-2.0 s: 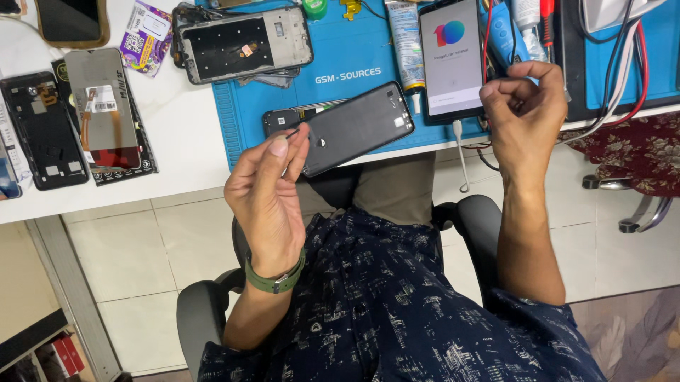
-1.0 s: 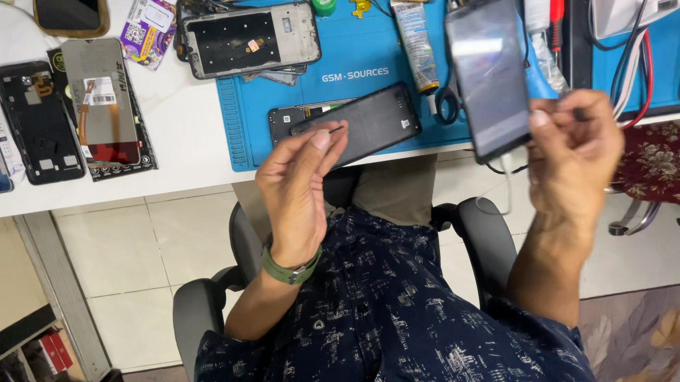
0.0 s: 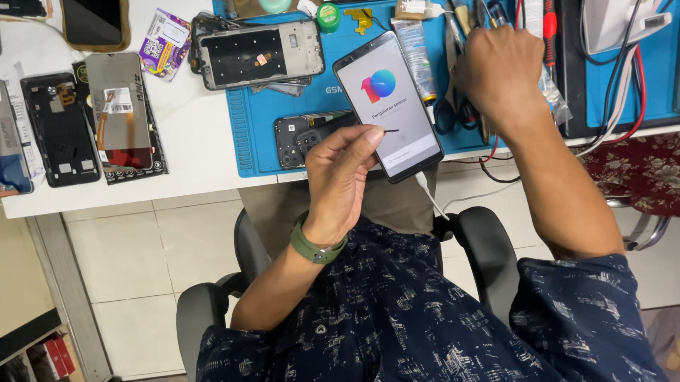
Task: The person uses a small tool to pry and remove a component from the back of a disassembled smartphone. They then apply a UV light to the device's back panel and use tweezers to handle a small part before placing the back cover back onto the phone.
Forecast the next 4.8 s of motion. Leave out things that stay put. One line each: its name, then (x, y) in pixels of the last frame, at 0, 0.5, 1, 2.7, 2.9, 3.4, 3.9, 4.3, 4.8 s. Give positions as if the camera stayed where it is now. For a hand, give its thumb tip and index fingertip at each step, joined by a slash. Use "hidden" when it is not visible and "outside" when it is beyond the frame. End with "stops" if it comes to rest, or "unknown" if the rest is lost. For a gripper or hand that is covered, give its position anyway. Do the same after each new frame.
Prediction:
smartphone with lit screen: (388, 106) (442, 73) (463, 74) (470, 55) stops
silver craft knife: hidden (611, 40) (527, 51) hidden hidden hidden hidden (417, 238) (413, 223)
small thin black button strip: (390, 131) (449, 81) (471, 81) (261, 106) (264, 109) (308, 106) (391, 166) (388, 180) (387, 172)
left hand: (373, 135)/(377, 129) (435, 85)/(437, 84) (460, 79)/(461, 77) (247, 119)/(252, 115) (249, 121)/(254, 116) (296, 123)/(300, 115) (373, 178)/(376, 176) (369, 192)/(373, 194) (369, 186)/(368, 188)
right hand: (474, 62)/(487, 57) (638, 22)/(616, 40) (512, 75)/(529, 70) unknown

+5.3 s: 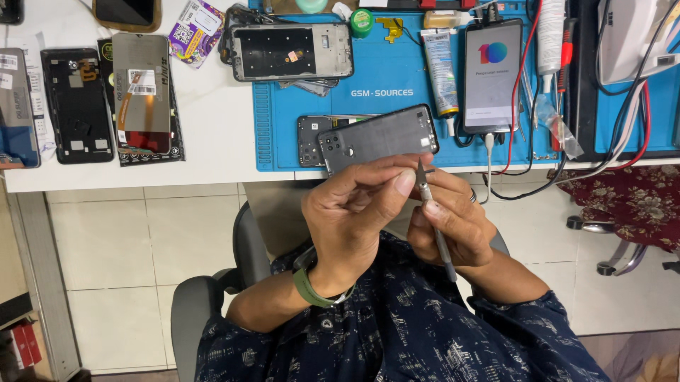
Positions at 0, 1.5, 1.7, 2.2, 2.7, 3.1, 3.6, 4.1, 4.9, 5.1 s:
silver craft knife: (437, 225) (439, 228) (443, 228) (440, 226) (437, 231) (436, 230) (440, 225) (460, 202) (448, 221) (447, 221)
right hand: (421, 216)/(431, 210) (424, 233)/(432, 219) (430, 234)/(438, 219) (426, 225)/(434, 217) (419, 224)/(426, 217) (420, 230)/(425, 219) (426, 230)/(430, 215) (433, 182)/(437, 174) (437, 210)/(447, 195) (437, 207)/(448, 196)

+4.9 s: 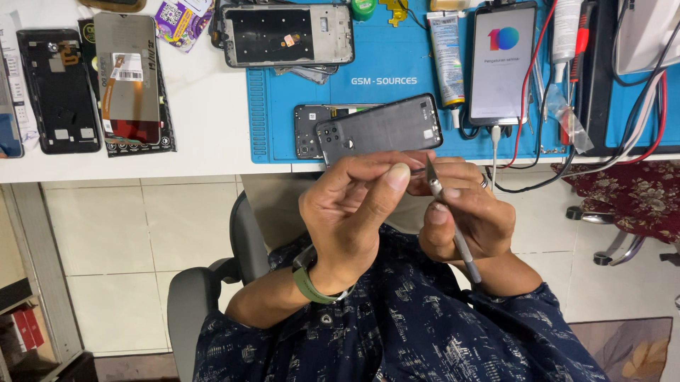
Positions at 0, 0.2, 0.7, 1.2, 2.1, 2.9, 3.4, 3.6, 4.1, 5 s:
silver craft knife: (453, 223) (451, 223) (443, 224) (443, 224) (439, 219) (467, 177) (519, 132) (526, 177) (466, 206) (504, 138)
small thin black button strip: (418, 172) (419, 171) (416, 176) (413, 176) (414, 172) (381, 157) (362, 160) (370, 161) (415, 182) (362, 168)
left hand: (399, 174)/(397, 180) (400, 175)/(397, 181) (399, 175)/(398, 182) (394, 174)/(400, 181) (398, 175)/(402, 179) (364, 163)/(367, 162) (344, 165)/(344, 165) (353, 165)/(357, 165) (402, 182)/(404, 183) (352, 174)/(352, 169)
right hand: (442, 210)/(453, 195) (442, 208)/(454, 196) (435, 213)/(447, 199) (435, 211)/(444, 200) (428, 212)/(438, 199) (446, 159)/(448, 151) (514, 112)/(507, 105) (513, 158)/(505, 152) (424, 187)/(442, 183) (490, 118)/(491, 108)

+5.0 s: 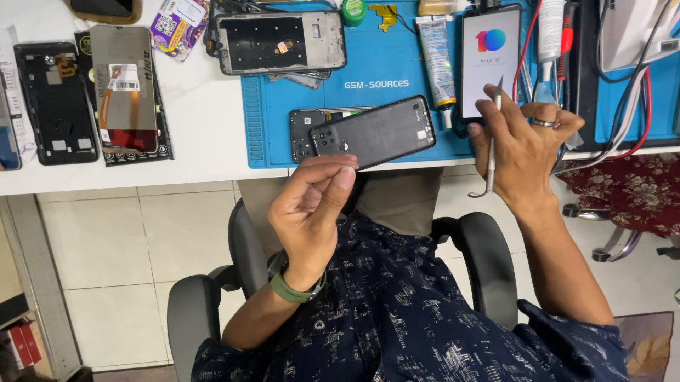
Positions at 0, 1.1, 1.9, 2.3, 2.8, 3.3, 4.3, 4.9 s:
black phone back cover: (373, 134) (373, 134) (373, 134) (373, 134) (373, 134) (368, 142) (367, 145) (363, 144)
silver craft knife: (494, 138) (452, 222) (537, 162) (565, 88) (550, 77) stops
small thin black button strip: (356, 170) (412, 199) (378, 174) (377, 177) (384, 190) hidden hidden hidden
left hand: (347, 176)/(346, 172) (404, 201)/(403, 194) (374, 186)/(373, 177) (371, 186)/(370, 177) (375, 194)/(372, 189) (373, 187)/(346, 154) (352, 175)/(332, 132) (352, 175)/(332, 133)
right hand: (480, 118)/(481, 109) (411, 200)/(416, 206) (530, 135)/(522, 131) (587, 85)/(561, 52) (400, 200)/(404, 185) (376, 139)/(380, 138) (345, 117)/(351, 119) (347, 120)/(353, 120)

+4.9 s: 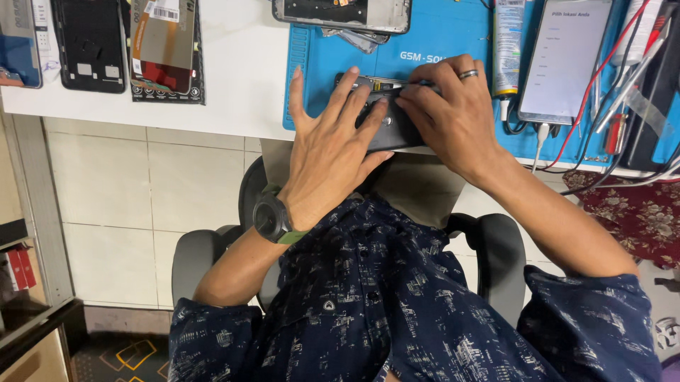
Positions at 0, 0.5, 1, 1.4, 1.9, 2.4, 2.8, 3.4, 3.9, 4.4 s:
black phone back cover: (409, 121) (406, 121) (408, 119) (409, 121) (415, 124) (416, 124) (414, 137) (416, 217) (421, 227) (421, 226)
left hand: (391, 153)/(380, 103) (389, 153)/(380, 102) (391, 153)/(383, 96) (387, 154)/(383, 97) (387, 155)/(382, 98) (385, 156)/(383, 97) (388, 177)/(379, 113) (390, 202)/(393, 186) (393, 213)/(399, 199) (393, 205)/(397, 192)
right hand: (399, 91)/(406, 92) (396, 86)/(407, 88) (395, 86)/(412, 88) (394, 89)/(413, 90) (424, 80)/(425, 78) (399, 149)/(398, 102) (393, 179)/(398, 106) (396, 255)/(408, 199) (402, 265)/(414, 211) (397, 266)/(410, 204)

